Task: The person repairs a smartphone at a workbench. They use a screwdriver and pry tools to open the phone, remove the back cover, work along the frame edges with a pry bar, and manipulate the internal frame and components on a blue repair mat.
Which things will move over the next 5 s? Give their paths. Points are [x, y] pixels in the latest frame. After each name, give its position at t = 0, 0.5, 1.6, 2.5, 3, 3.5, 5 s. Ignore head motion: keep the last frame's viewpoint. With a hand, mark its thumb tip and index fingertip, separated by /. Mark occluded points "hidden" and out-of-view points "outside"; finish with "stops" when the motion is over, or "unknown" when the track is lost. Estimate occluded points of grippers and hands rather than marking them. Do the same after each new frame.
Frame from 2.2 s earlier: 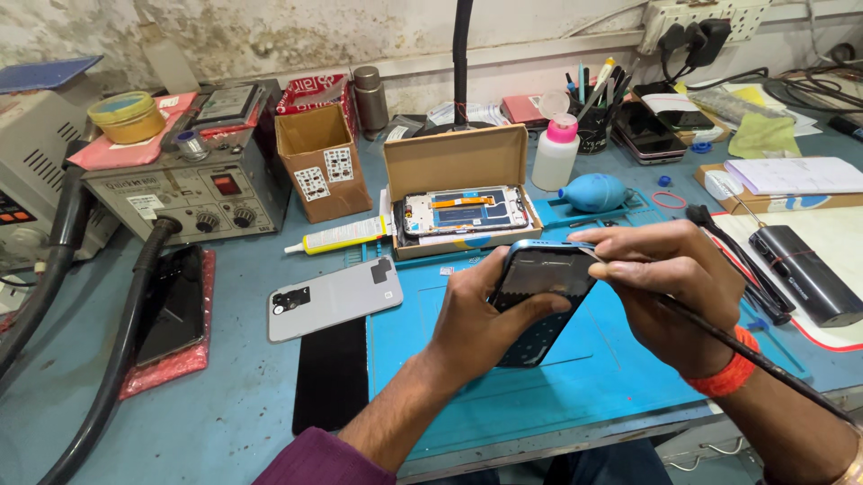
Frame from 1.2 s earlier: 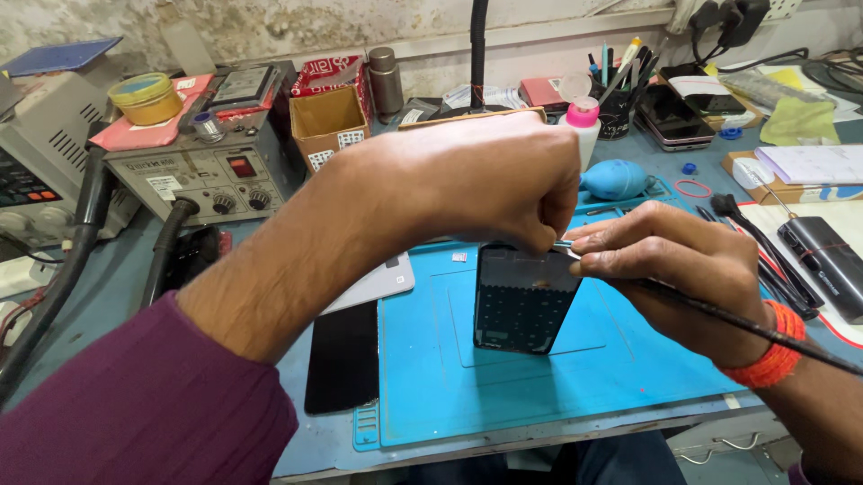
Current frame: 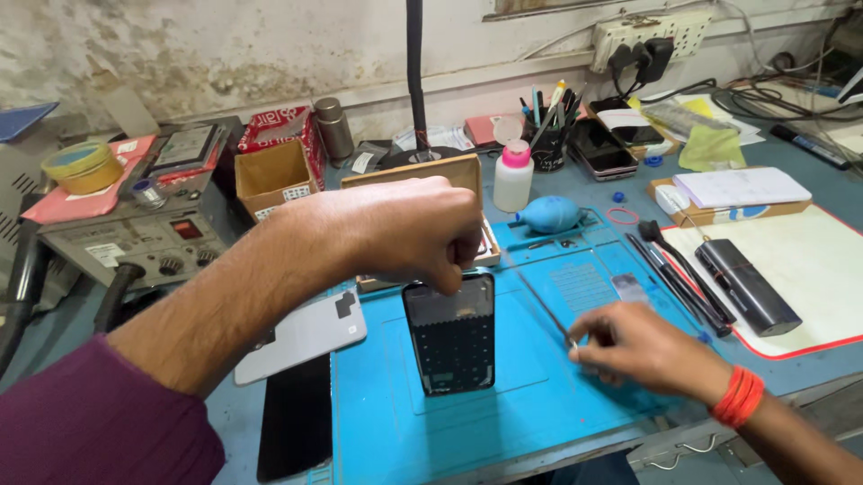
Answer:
blue-edged smartphone frame: [452, 337] [447, 303] [446, 307] [453, 231] [458, 209] [457, 208] [451, 225]
thin metal spudger with black grip: [553, 317] [539, 299] stops
black pry tool with flared tip: [665, 279] [636, 240] [590, 185] [593, 83] [563, 89] [547, 87] [552, 103]
left hand: [444, 286]/[450, 272] [437, 254]/[443, 245] [440, 260]/[452, 247] [444, 191]/[441, 191] [453, 186]/[455, 189] stops
right hand: [564, 356]/[567, 351] [640, 249]/[647, 238] [627, 188]/[610, 168] [574, 91]/[571, 102] [541, 99]/[545, 103] [532, 99]/[540, 99] [536, 109]/[538, 116]

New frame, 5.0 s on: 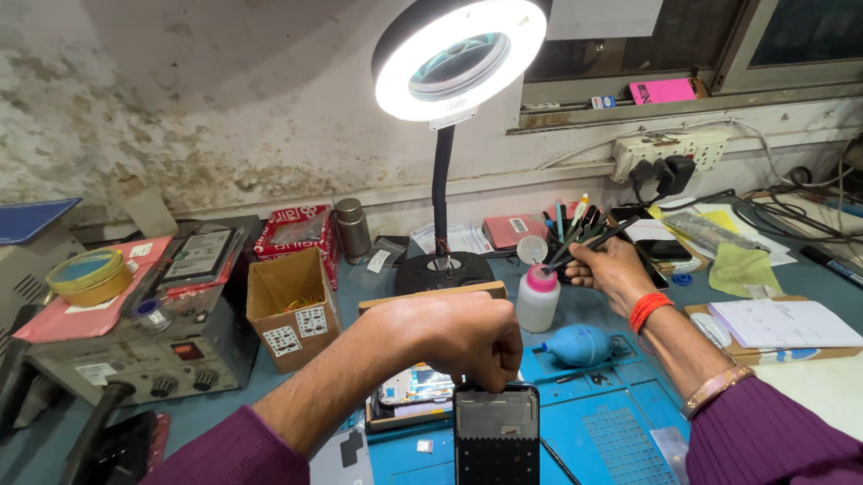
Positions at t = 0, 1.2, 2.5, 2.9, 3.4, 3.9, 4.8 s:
blue-edged smartphone frame: [496, 442] outside outside outside outside outside outside
black pry tool with flared tip: [593, 242] [585, 372] [589, 381] [601, 400] [644, 240] [598, 241] [593, 252]
left hand: [493, 389]/[494, 382] [502, 443]/[515, 441] [492, 443]/[508, 440] [492, 447]/[510, 449] [493, 454]/[497, 461] [487, 426]/[492, 438] [495, 428]/[511, 431]
right hand: [574, 246]/[577, 252] [581, 364]/[575, 372] [570, 397]/[561, 393] [564, 424]/[565, 411] [620, 236]/[620, 237] [577, 242]/[584, 244] [584, 242]/[583, 250]

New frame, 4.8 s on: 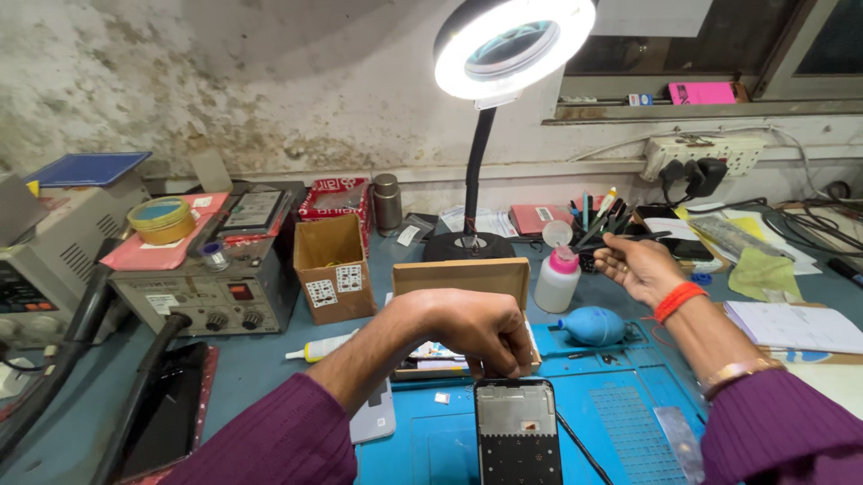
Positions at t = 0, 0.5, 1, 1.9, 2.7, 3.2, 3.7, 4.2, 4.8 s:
blue-edged smartphone frame: [518, 439] [517, 449] [515, 458] [520, 471] outside [522, 464] [578, 442] [578, 448] [557, 455]
black pry tool with flared tip: [614, 242] [570, 303] [552, 317] [567, 318] [597, 316] [658, 309] [661, 364] [608, 409] [587, 411]
left hand: [510, 377]/[524, 383] [508, 372]/[528, 372] [502, 376]/[502, 383] [515, 386]/[512, 391] [482, 411]/[486, 414] [443, 422]/[455, 407] [503, 450]/[506, 433] [512, 451]/[517, 437] [510, 455]/[515, 436]
right hand: [606, 232]/[604, 240] [564, 300]/[566, 311] [536, 323]/[537, 331] [546, 325]/[559, 335] [580, 327]/[576, 330] [646, 311]/[643, 316] [650, 362]/[644, 365] [587, 419]/[588, 416] [556, 424]/[563, 423]

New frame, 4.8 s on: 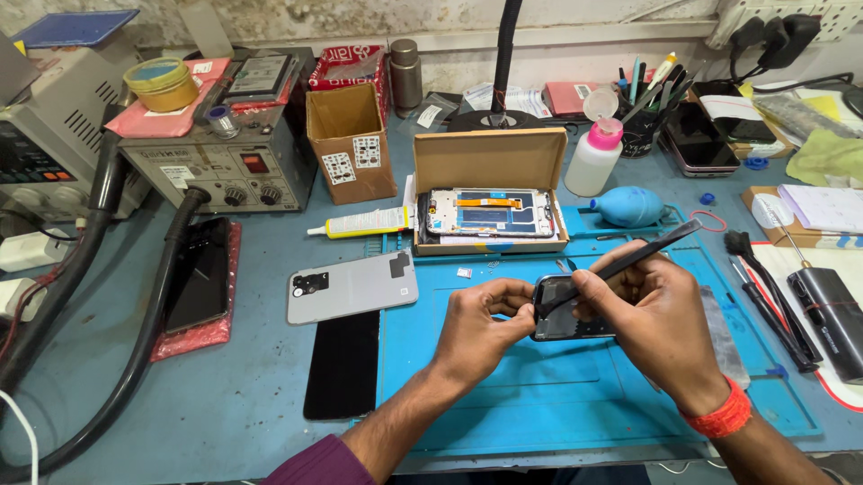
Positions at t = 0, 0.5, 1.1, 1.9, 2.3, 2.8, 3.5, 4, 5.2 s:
blue-edged smartphone frame: [580, 310] [579, 308] [614, 309] [616, 305] [611, 304] [611, 302] [620, 313] [619, 312] [541, 365]
black pry tool with flared tip: [618, 267] [598, 274] [792, 254] [785, 304] [774, 302] [774, 298] [768, 301] [767, 300] [786, 312]
left hand: [532, 310]/[538, 294] [535, 309]/[538, 292] [533, 312]/[539, 292] [533, 307]/[539, 289] [530, 306]/[535, 286] [529, 305]/[535, 285] [542, 322]/[548, 303] [541, 322]/[550, 301] [534, 346]/[529, 322]
right hand: [583, 279]/[589, 279] [560, 292]/[572, 284] [797, 244]/[785, 260] [785, 304]/[785, 311] [780, 303]/[775, 311] [781, 294]/[777, 304] [781, 302]/[774, 314] [777, 300]/[772, 312] [794, 300]/[770, 298]

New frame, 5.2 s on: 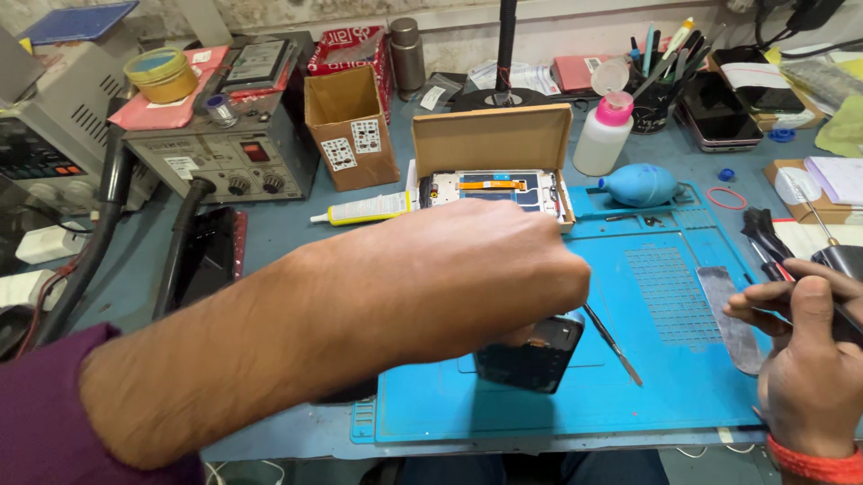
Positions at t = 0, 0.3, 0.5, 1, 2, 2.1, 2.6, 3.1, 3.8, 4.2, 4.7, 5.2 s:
blue-edged smartphone frame: [526, 356] [509, 354] [515, 361] [512, 358] [518, 376] [520, 376] [532, 367] [559, 346] [569, 338] [566, 336] [568, 335] [568, 323]
black pry tool with flared tip: [806, 295] [778, 306] [713, 306] [692, 300] [666, 302] [665, 303] [682, 296] [725, 306] [692, 355] [696, 354] [697, 350] [690, 341]
left hand: [520, 336]/[515, 310] [513, 317]/[514, 292] [524, 322]/[535, 299] [559, 306]/[593, 276] [537, 333]/[579, 297] [545, 337]/[591, 296] [510, 291]/[549, 285] [567, 331]/[568, 293] [561, 338]/[582, 304] [564, 335]/[597, 299] [566, 330]/[592, 295] [567, 320]/[579, 285]
right hand: [816, 282]/[789, 280] [761, 296]/[719, 266] [654, 310]/[642, 291] [595, 311]/[586, 276] [596, 322]/[600, 309] [594, 322]/[604, 310] [615, 316]/[629, 305] [655, 330]/[672, 317] [638, 369]/[623, 345] [642, 377]/[625, 344] [646, 377]/[628, 349] [639, 365]/[627, 335]

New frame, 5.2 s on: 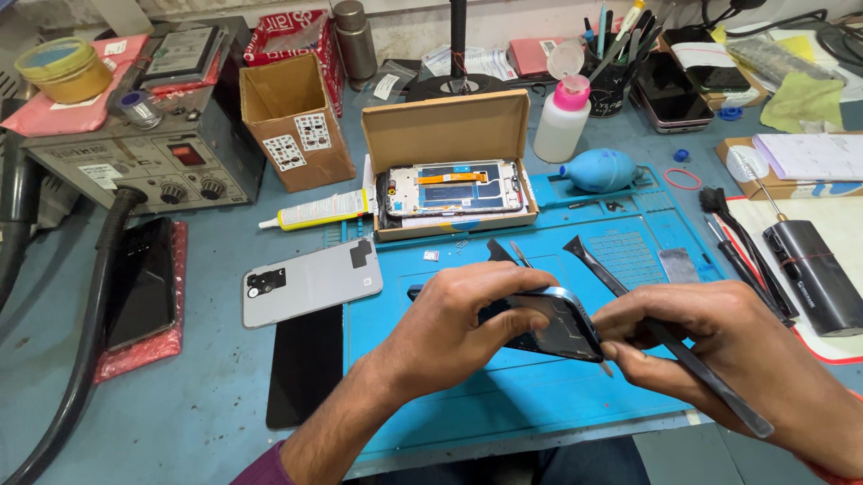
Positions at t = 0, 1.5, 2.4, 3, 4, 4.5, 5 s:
black pry tool with flared tip: [663, 334] [660, 331] [666, 336] [661, 335] [661, 334] [664, 340] [673, 318]
left hand: [538, 324]/[549, 286] [538, 320]/[558, 280] [550, 325]/[568, 289] [550, 322]/[565, 285] [548, 316]/[563, 281] [546, 319]/[559, 281] [539, 345]/[523, 311]
right hand: [614, 363]/[600, 332] [615, 358]/[599, 344] [624, 366]/[605, 342] [615, 360]/[606, 327] [615, 359]/[607, 326] [614, 359]/[603, 325] [619, 332]/[616, 304]

